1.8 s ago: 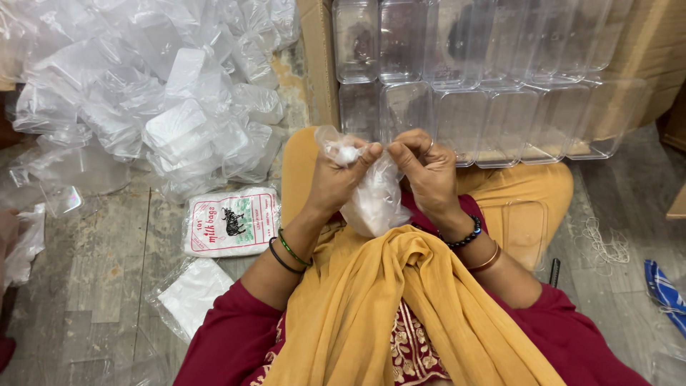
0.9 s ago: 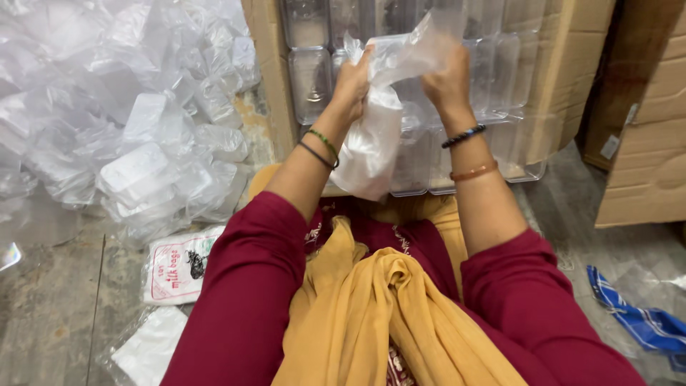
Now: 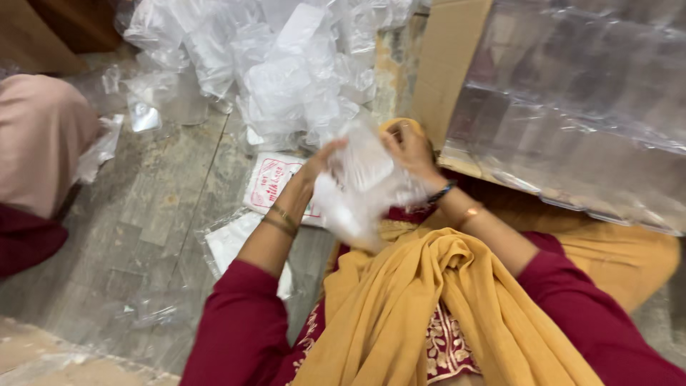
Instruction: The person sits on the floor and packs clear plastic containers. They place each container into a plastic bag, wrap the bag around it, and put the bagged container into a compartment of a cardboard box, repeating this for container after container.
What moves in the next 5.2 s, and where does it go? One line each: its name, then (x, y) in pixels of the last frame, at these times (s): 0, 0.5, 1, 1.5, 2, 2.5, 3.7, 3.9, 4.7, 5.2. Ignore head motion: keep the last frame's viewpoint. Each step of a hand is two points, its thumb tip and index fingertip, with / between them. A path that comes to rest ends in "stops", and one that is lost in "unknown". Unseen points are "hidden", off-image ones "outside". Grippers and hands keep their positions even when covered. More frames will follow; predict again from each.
bunch of thin plastic bags: (345, 214) (376, 143) (400, 175) (433, 179) (429, 205) (460, 177) (288, 123) (270, 116) (415, 180) (425, 213)
clear plastic container: (367, 159) (355, 79) hidden hidden hidden hidden hidden hidden hidden hidden
clear plastic container: hidden hidden hidden (514, 142) (514, 142) (497, 125) (273, 53) (260, 29) (304, 30) (304, 30)
left hand: (344, 137)/(361, 142) (336, 71)/(344, 95) (391, 120)/(388, 93) (446, 136)/(428, 144) (440, 158)/(440, 169) (482, 102)/(494, 106) (245, 32)/(261, 49) (256, 35)/(233, 55) (421, 134)/(406, 151) (430, 164)/(430, 188)
right hand: (384, 138)/(393, 135) (417, 190)/(423, 178) (419, 146)/(413, 142) (470, 142)/(463, 137) (472, 164)/(469, 172) (540, 116)/(543, 119) (390, 184)/(392, 171) (403, 181)/(406, 170) (454, 136)/(447, 138) (518, 191)/(514, 186)

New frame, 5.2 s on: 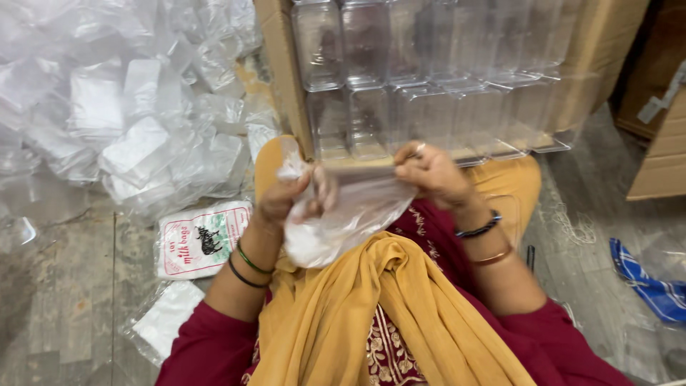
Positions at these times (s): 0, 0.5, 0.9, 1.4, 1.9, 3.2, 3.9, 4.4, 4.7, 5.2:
bunch of thin plastic bags: (327, 220) (397, 176) (341, 200) (298, 243) (293, 202) (237, 163) (355, 192) (369, 190) (429, 114) (338, 176)
clear plastic container: (426, 123) (418, 119) (361, 145) (283, 206) (247, 148) (166, 92) hidden hidden hidden hidden
clear plastic container: hidden hidden hidden hidden hidden hidden (454, 38) (454, 38) (450, 35) (327, 121)
left hand: (306, 176)/(319, 197) (427, 133)/(428, 141) (331, 148)/(349, 148) (284, 193)/(298, 196) (222, 146)/(255, 149) (199, 118)/(182, 97) (350, 147)/(346, 154) (343, 114)/(355, 110) (432, 5)/(428, 1) (290, 102)/(300, 103)
right hand: (401, 166)/(399, 162) (447, 105)/(456, 95) (399, 126)/(382, 132) (313, 187)/(316, 186) (243, 104)/(260, 86) (249, 138)/(246, 129) (376, 137)/(373, 147) (446, 122)/(442, 110) outside/(493, 1) (361, 110)/(360, 121)

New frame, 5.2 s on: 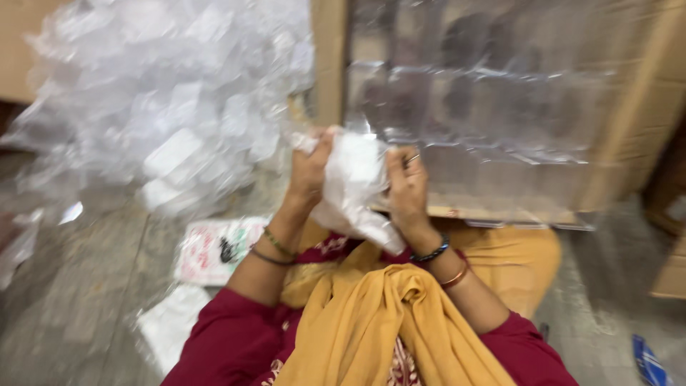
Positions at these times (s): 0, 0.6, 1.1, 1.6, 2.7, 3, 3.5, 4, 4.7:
bunch of thin plastic bags: (359, 212) (320, 260) (265, 251) (223, 165) (351, 214) (357, 223) (382, 224) (418, 222) (449, 175)
clear plastic container: (359, 161) (308, 218) (263, 185) (174, 102) hidden hidden hidden hidden hidden
left hand: (329, 138)/(338, 140) (309, 196)/(325, 200) (239, 176)/(262, 180) (201, 137)/(207, 128) (354, 170)/(342, 178) (376, 176)/(373, 183) (408, 179)/(403, 196) (435, 161)/(437, 184) (434, 98)/(440, 89)
right hand: (392, 157)/(389, 166) (340, 197)/(345, 196) (298, 191)/(304, 192) (309, 174)/(313, 158) (381, 172)/(378, 169) (403, 176)/(397, 178) (425, 202)/(422, 204) (485, 199)/(470, 186) (522, 115)/(506, 116)

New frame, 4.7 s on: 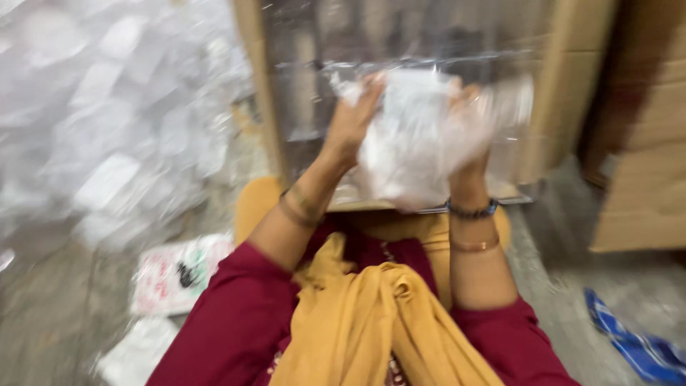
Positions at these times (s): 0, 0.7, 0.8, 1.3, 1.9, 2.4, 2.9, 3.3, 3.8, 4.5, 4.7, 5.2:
bunch of thin plastic bags: (399, 166) (267, 300) (247, 278) (62, 195) (343, 211) (306, 242) (295, 239) (294, 225) (304, 234) (314, 224) (314, 219) (314, 231)
clear plastic container: (413, 99) (288, 242) (243, 221) (88, 131) hidden hidden hidden hidden hidden hidden hidden hidden
clear plastic container: (519, 167) (519, 167) (519, 167) (519, 167) (522, 165) (425, 170) hidden hidden hidden hidden hidden hidden
clear plastic lid: (468, 272) (468, 272) (468, 272) (468, 272) (468, 272) (468, 272) (468, 272) (518, 240) (532, 250) hidden hidden hidden
left hand: (372, 92)/(378, 82) (270, 243)/(286, 249) (214, 221)/(240, 222) (93, 162)/(75, 168) (406, 179)/(383, 178) (317, 194)/(307, 203) (322, 190)/(308, 182) (322, 174)/(312, 171) (337, 185)/(325, 185) (296, 175)/(309, 167) (300, 188)/(294, 164) (312, 195)/(306, 200)
right hand: (455, 99)/(442, 102) (277, 215)/(287, 216) (263, 208)/(273, 205) (301, 228)/(305, 217) (519, 164)/(536, 158) (415, 185)/(440, 164) (455, 214)/(498, 193) (489, 233)/(529, 221) (512, 230)/(540, 232) (331, 236)/(347, 187) (321, 203)/(318, 192) (336, 187)/(335, 187)

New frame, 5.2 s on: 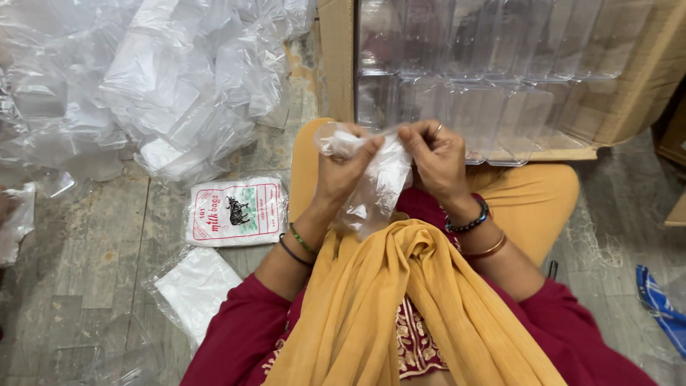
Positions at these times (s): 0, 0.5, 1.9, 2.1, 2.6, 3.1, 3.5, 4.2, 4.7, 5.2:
bunch of thin plastic bags: (373, 177) (373, 185) (338, 217) (330, 224) (190, 113) (275, 145) (337, 173) (375, 189) (432, 168) (325, 218)
clear plastic container: (427, 109) (427, 109) (330, 185) (340, 191) (143, 48) hidden hidden hidden hidden hidden
clear plastic container: (469, 121) (469, 121) (469, 121) (469, 121) (469, 121) (469, 121) (469, 121) (469, 121) (452, 113) (325, 183)
left hand: (375, 139)/(366, 145) (383, 147)/(383, 150) (314, 172)/(319, 176) (317, 179)/(323, 187) (102, 38)/(127, 41) (220, 74)/(234, 60) (331, 125)/(325, 122) (371, 165)/(377, 161) (434, 97)/(437, 103) (313, 162)/(323, 169)
right hand: (402, 133)/(399, 133) (412, 142)/(408, 141) (355, 178)/(350, 180) (351, 182)/(348, 175) (335, 180)/(335, 172) (328, 137)/(327, 119) (352, 126)/(347, 124) (413, 146)/(412, 155) (486, 95)/(491, 94) (357, 160)/(359, 177)

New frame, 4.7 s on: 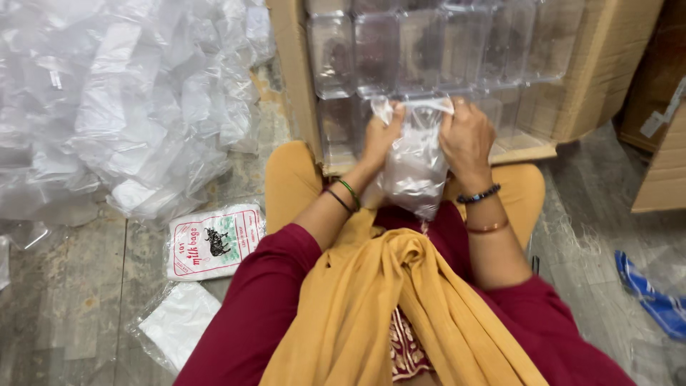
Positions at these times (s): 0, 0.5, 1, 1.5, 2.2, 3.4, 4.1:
bunch of thin plastic bags: (407, 177) (308, 238) (306, 250) (275, 182) (298, 184) (453, 166) (308, 250)
clear plastic container: (418, 123) (304, 204) (302, 218) (221, 115) hidden hidden hidden
clear plastic container: (471, 132) (471, 132) (471, 132) (471, 132) (471, 132) (476, 121) (296, 215)
left hand: (400, 109)/(405, 114) (290, 184)/(302, 189) (290, 201)/(309, 207) (202, 124)/(234, 116) (277, 139)/(279, 132) (449, 102)/(446, 98) (280, 206)/(303, 204)
right hand: (448, 103)/(452, 102) (333, 177)/(337, 194) (315, 184)/(321, 194) (313, 193)/(316, 187) (301, 147)/(300, 138) (501, 111)/(496, 113) (310, 190)/(303, 190)

